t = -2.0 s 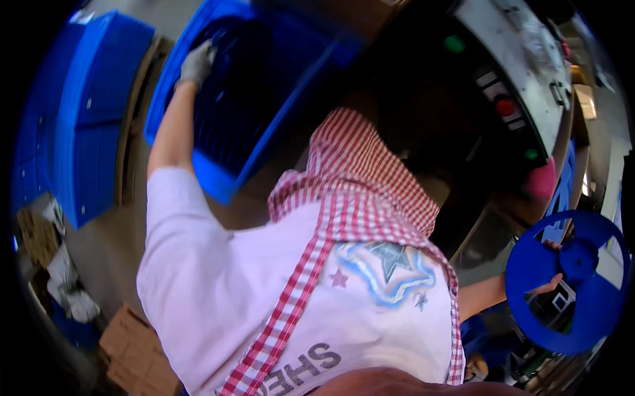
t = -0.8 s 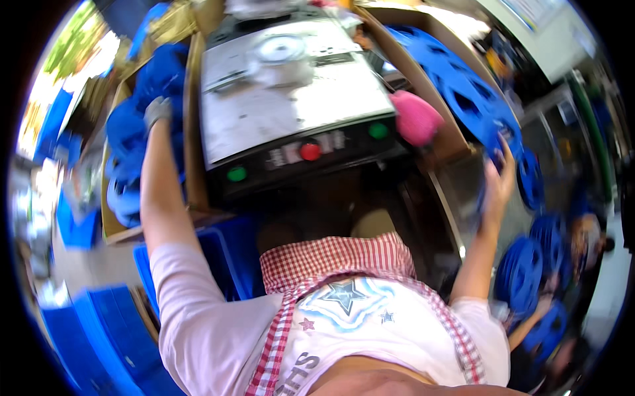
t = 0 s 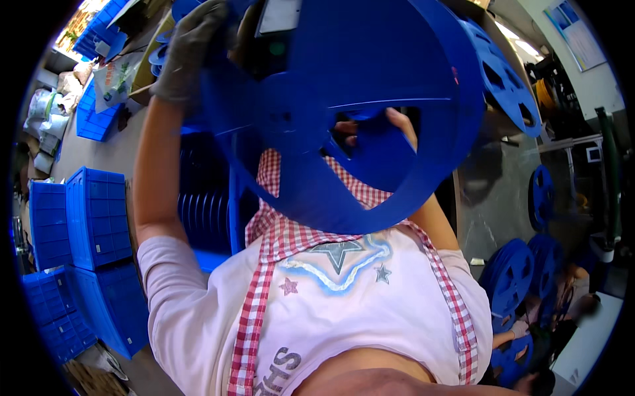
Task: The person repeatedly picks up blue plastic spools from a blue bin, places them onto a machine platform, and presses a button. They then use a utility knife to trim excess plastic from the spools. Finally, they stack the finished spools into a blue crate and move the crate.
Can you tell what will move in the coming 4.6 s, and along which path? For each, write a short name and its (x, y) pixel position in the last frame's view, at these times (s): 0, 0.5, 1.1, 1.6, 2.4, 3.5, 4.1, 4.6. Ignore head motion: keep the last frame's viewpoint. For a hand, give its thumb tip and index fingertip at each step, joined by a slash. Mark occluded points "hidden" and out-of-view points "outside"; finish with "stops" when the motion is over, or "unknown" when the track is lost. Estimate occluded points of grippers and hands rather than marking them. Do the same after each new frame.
blue plastic spool half: (382, 134) (400, 116) (351, 75) (351, 77) (320, 70) outside outside outside
blue plastic spool half: (303, 114) (345, 83) (295, 80) (310, 86) (274, 82) outside (334, 1) (334, 1)
blue plastic spool half: hidden hidden hidden hidden (505, 80) (505, 80) (505, 80) (498, 96)
left hand: (211, 13)/(224, 2) (347, 121)/(324, 65) (322, 115)/(315, 88) (322, 108)/(296, 63) (325, 94)/(317, 67) (269, 5)/outside (261, 60)/(246, 33) (297, 40)/(290, 18)
right hand: (395, 106)/(360, 101) (385, 118)/(371, 92) (338, 95)/(336, 65) (336, 91)/(334, 62) (337, 89)/(344, 49) outside (414, 56)/(426, 25) (494, 93)/(519, 96)

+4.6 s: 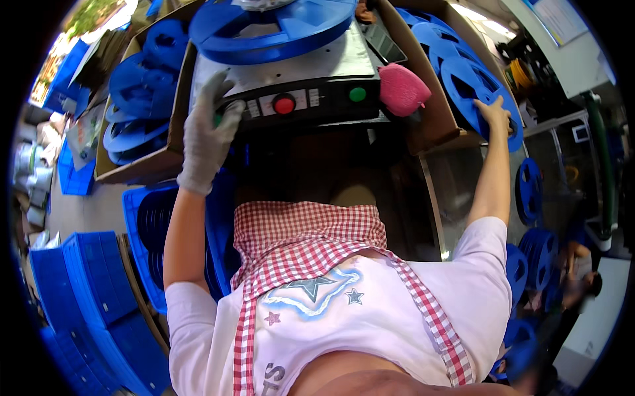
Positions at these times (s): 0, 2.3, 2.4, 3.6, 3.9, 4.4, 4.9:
blue plastic spool half: (481, 101) (513, 130) (515, 133) (409, 114) (332, 160) (357, 152) (349, 202)
blue plastic spool half: hidden hidden hidden (143, 135) (309, 220) (326, 194) (297, 176)
left hand: (237, 102)/(224, 74) (130, 133)/(124, 120) (134, 116)/(128, 104) (56, 136)/(56, 113) (243, 110)/(234, 80) (321, 214)/(278, 162) (305, 210)/(262, 156)
right hand: (476, 99)/(504, 97) (506, 171)/(478, 137) (506, 173)/(479, 139) (431, 149)/(386, 126) (332, 172)/(293, 169) (367, 168)/(333, 139) (308, 163)/(298, 119)

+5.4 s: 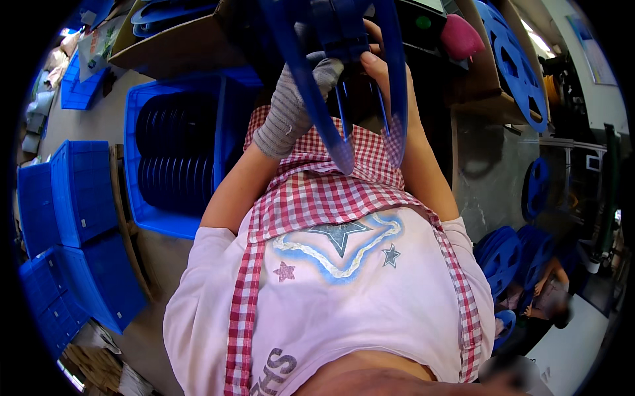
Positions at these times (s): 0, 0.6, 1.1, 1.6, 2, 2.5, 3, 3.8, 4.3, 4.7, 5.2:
blue plastic spool half: (377, 45) (378, 43) (382, 44) (388, 43) (382, 38) outside outside outside outside outside outside
blue plastic spool half: (313, 48) (321, 50) (333, 48) (339, 47) (324, 42) (345, 19) outside outside outside outside outside
blue plastic spool half: hidden hidden hidden hidden hidden (521, 56) (521, 56) (521, 56) (512, 83) (521, 77) (510, 144)
left hand: (336, 71)/(330, 55) (320, 78)/(303, 30) (328, 75)/(310, 31) (336, 74)/(317, 30) (352, 74)/(332, 29) (351, 20)/(364, 6) outside (262, 15)/outside (244, 13)/outside outside outside
right hand: (363, 58)/(362, 23) (359, 57)/(357, 24) (363, 57)/(360, 26) (366, 60)/(368, 27) (369, 61)/(372, 27) (412, 19)/outside outside (420, 28)/outside (510, 75)/(536, 90) (520, 84)/(541, 94) (514, 168)/(496, 141)

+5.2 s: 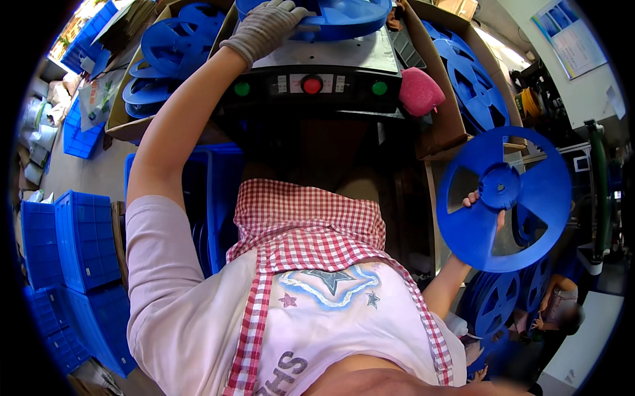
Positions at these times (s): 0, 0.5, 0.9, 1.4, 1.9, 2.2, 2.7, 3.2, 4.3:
blue plastic spool half: (317, 8) (223, 79) (180, 188) (169, 192) hidden hidden hidden hidden hidden
blue plastic spool half: (317, 27) (228, 93) (182, 198) (170, 201) hidden hidden hidden hidden hidden
blue plastic spool half: (501, 188) (509, 174) (490, 134) (492, 136) (499, 146) (486, 138) (401, 157) (394, 159) (361, 150)
blue plastic spool half: hidden hidden hidden hidden (201, 40) (157, 46) (338, 144) (314, 137) (307, 144)
left hand: (299, 25)/(309, 14) (145, 89)/(148, 71) (137, 193)/(135, 181) (166, 184)/(163, 179) (184, 44)/(175, 52) (94, 72)/(107, 65) (256, 69)/(255, 53) (323, 166)/(334, 129) unknown
right hand: (506, 211)/(488, 187) (514, 211)/(490, 173) (506, 171)/(475, 135) (504, 166)/(468, 134) (512, 183)/(479, 145) (502, 174)/(465, 136) (392, 142)/(348, 130) (369, 173)/(361, 120) (344, 158)/(334, 114)

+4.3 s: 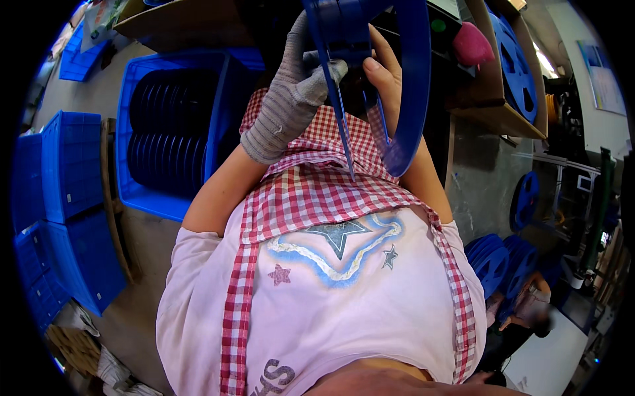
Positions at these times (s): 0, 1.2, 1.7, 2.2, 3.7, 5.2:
blue plastic spool half: (389, 49) (393, 51) (402, 51) (397, 51) outside outside
blue plastic spool half: (325, 51) (329, 52) (328, 52) (328, 51) outside outside
right hand: (366, 63)/(361, 27) (371, 63)/(363, 27) (374, 63)/(369, 26) (371, 69)/(368, 28) outside (535, 152)/(531, 135)

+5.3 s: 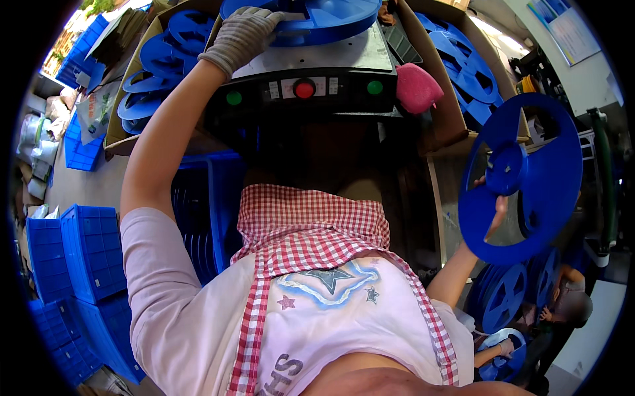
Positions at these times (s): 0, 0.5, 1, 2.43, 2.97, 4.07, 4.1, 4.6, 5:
blue plastic spool half: (303, 8) (218, 58) (195, 200) hidden hidden hidden hidden hidden hidden
blue plastic spool half: (303, 28) (221, 72) (197, 209) hidden hidden hidden hidden hidden hidden
blue plastic spool half: (509, 170) (479, 150) (459, 108) (467, 117) (344, 134) (337, 129) (338, 128) (336, 131) (306, 138)
blue plastic spool half: hidden hidden hidden (118, 71) (303, 182) (267, 147) (269, 146) (287, 144) (255, 154)
left hand: (267, 30)/(280, 12) (142, 83)/(146, 63) (161, 194)/(162, 189) (46, 112)/(55, 101) (287, 67)/(293, 43) (294, 165)/(268, 125) (293, 164)/(268, 125) (301, 166)/(271, 118) (308, 165)/(291, 125)
right hand: (502, 195)/(497, 172) (476, 186)/(460, 155) (465, 152)/(439, 115) (472, 154)/(447, 119) (342, 151)/(311, 146) (319, 153)/(313, 113) (319, 153)/(313, 112) (315, 152)/(312, 112) (320, 160)/(322, 110)

